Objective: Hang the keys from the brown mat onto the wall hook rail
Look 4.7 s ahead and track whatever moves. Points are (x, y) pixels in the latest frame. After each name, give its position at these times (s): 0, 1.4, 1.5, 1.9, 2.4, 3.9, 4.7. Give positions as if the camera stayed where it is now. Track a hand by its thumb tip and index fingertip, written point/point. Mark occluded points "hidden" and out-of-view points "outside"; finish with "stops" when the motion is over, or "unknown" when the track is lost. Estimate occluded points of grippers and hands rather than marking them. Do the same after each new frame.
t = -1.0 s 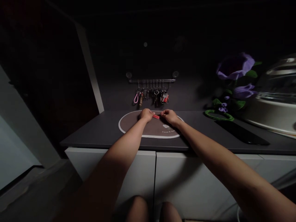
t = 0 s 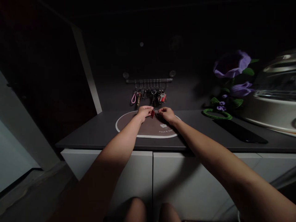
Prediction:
small key set with red tag: (153, 113) (159, 109) (160, 107) (171, 95) (169, 89) (167, 91) (167, 91)
left hand: (153, 108)/(153, 108) (158, 106)/(158, 104) (157, 105)/(158, 104) (156, 106)/(157, 107) (155, 107)/(156, 109) (143, 125)/(134, 102) (139, 101)/(130, 94)
right hand: (159, 112)/(158, 112) (160, 104)/(162, 105) (162, 102)/(164, 103) (171, 89)/(173, 90) (170, 88)/(169, 87) (160, 120)/(172, 100) (165, 96)/(173, 91)

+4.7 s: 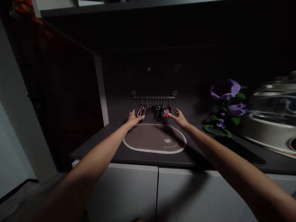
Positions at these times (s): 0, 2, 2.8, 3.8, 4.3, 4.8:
keychain with pink loop strap: (140, 112) hidden (133, 134) hidden hidden hidden
bunch of black keys: (158, 112) (156, 123) (150, 134) stops
key bunch with red fob: (166, 113) (165, 118) (172, 133) stops
right hand: (168, 114)/(175, 109) (163, 114)/(163, 113) (160, 126)/(159, 127) (161, 116)/(160, 129) (150, 121)/(149, 119) (148, 126)/(147, 125)

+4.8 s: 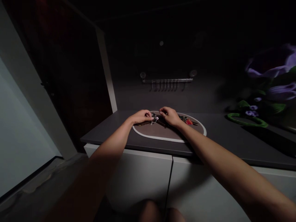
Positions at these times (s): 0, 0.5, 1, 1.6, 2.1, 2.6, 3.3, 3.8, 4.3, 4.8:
keychain with pink loop strap: hidden (150, 114) (150, 110) (151, 113) (152, 112) (151, 104) (150, 96) stops
left hand: (154, 119)/(151, 118) (152, 111)/(151, 112) (152, 104)/(151, 105) (155, 106)/(153, 106) (152, 103)/(151, 104) (142, 104)/(143, 107) (141, 103)/(142, 107) (142, 103)/(143, 107) (146, 105)/(146, 108) (153, 117)/(153, 115)
right hand: (160, 112)/(158, 112) (159, 112)/(157, 112) (158, 108)/(156, 106) (156, 108)/(157, 108) (156, 102)/(157, 103) unknown

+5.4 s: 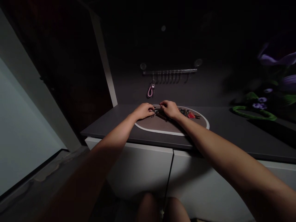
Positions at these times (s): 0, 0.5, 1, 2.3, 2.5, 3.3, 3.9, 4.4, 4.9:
keychain with brown strap: (148, 114) (150, 112) (148, 110) (151, 111) (152, 111) (156, 91) (155, 87) (156, 89) (155, 91)
left hand: (154, 113)/(155, 111) (150, 108)/(154, 108) (148, 106)/(151, 107) (155, 100)/(155, 99) (156, 101)/(156, 100) (148, 101)/(149, 104) stops
right hand: (162, 106)/(159, 105) (162, 105)/(159, 104) (161, 105)/(159, 104) (157, 100)/(158, 101) (159, 98)/(159, 100) (161, 81)/(160, 83) (159, 78)/(157, 79) (159, 80)/(159, 83) unknown

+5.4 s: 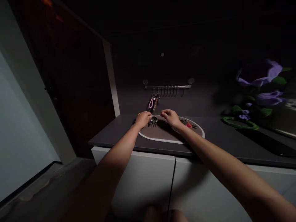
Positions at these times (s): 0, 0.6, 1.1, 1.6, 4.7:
right hand: (162, 113)/(160, 113) (160, 118)/(158, 117) (159, 119)/(157, 118) (158, 118)/(156, 117) unknown

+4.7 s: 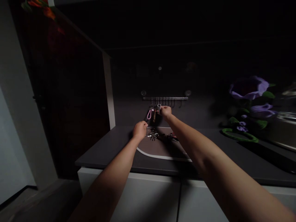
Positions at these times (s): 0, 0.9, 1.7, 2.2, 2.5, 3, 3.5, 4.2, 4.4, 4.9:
black-headed key on ring: hidden hidden hidden hidden hidden (146, 131) (151, 127) (158, 124) (158, 125) (160, 123)
left hand: (147, 125)/(148, 127) (146, 126)/(147, 127) (149, 129)/(150, 128) (150, 130)/(151, 129) (149, 131)/(149, 131) (143, 130)/(146, 132) (149, 125)/(149, 127) (156, 123)/(156, 124) (157, 123)/(157, 124) (155, 121)/(155, 121)

